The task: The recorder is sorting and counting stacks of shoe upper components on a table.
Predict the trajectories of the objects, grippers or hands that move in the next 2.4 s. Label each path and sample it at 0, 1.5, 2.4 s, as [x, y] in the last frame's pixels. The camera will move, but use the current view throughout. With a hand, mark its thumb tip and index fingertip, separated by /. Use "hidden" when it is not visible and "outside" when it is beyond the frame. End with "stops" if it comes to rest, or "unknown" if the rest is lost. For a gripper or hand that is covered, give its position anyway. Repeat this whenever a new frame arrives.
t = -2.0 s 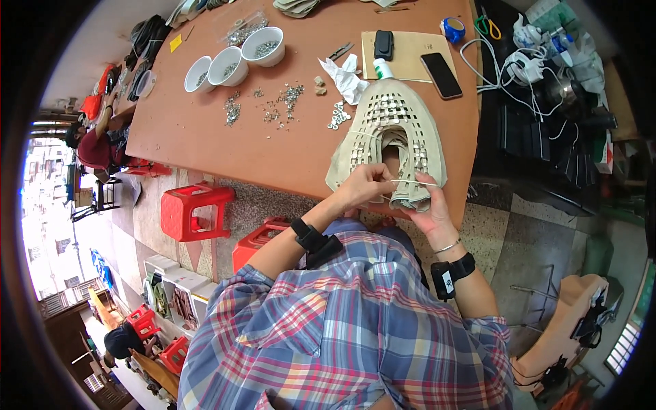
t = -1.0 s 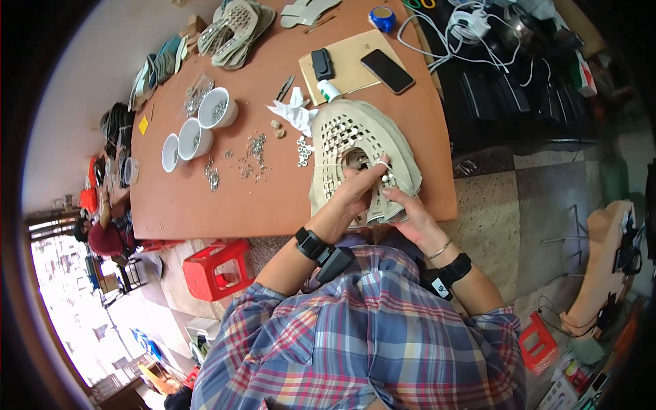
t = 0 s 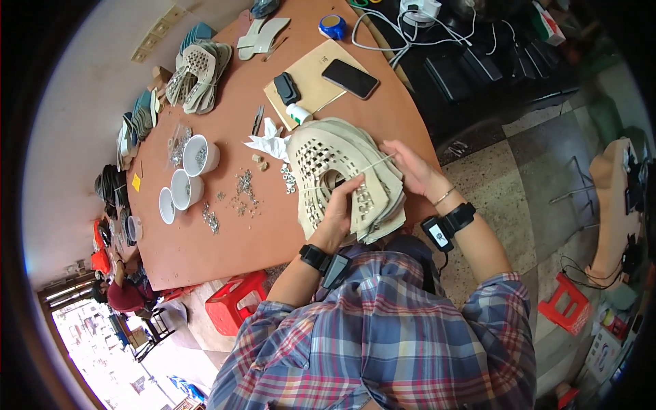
thin white rubber band: [376, 164] [383, 161] [385, 174]
left hand: [359, 176]/[370, 175] [376, 187]/[368, 183] [369, 194]/[361, 185]
right hand: [389, 142]/[368, 147] [356, 173]/[377, 133] [393, 200]/[391, 144]

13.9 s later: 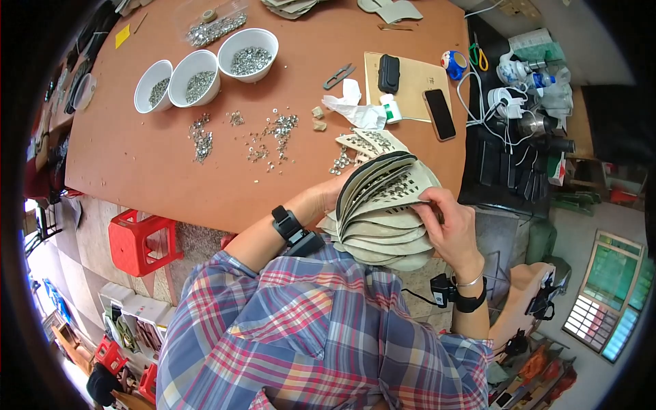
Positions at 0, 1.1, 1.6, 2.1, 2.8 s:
stack of beige perforated shoe uppers: [381, 205] [382, 198] [425, 102] [376, 24] outside
left hand: [373, 164]/[389, 174] [386, 163]/[400, 187] [419, 68]/[449, 90] [411, 35]/[401, 43] outside
right hand: [415, 209]/[422, 191] [428, 219]/[430, 183] [454, 192]/[457, 183] [419, 188]/[424, 186] [418, 192]/[423, 190]

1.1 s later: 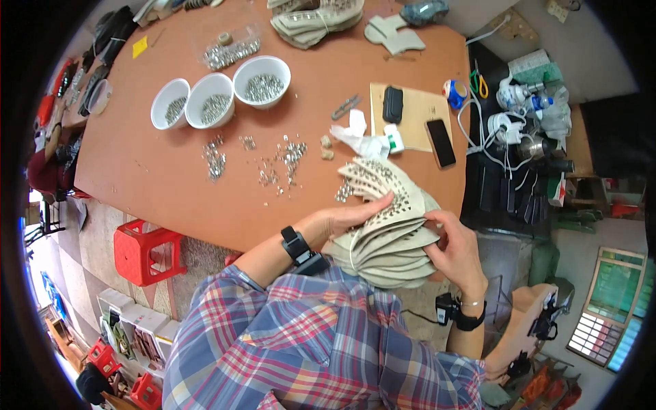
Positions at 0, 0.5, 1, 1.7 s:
stack of beige perforated shoe uppers: [385, 225] [426, 138] [383, 62] [341, 21]
left hand: [390, 193]/[403, 215] [421, 109]/[448, 126] [415, 74]/[406, 79] [351, 21]/[338, 24]
right hand: [428, 245]/[430, 212] [454, 219]/[457, 211] [421, 216]/[426, 214] [420, 220]/[425, 218]

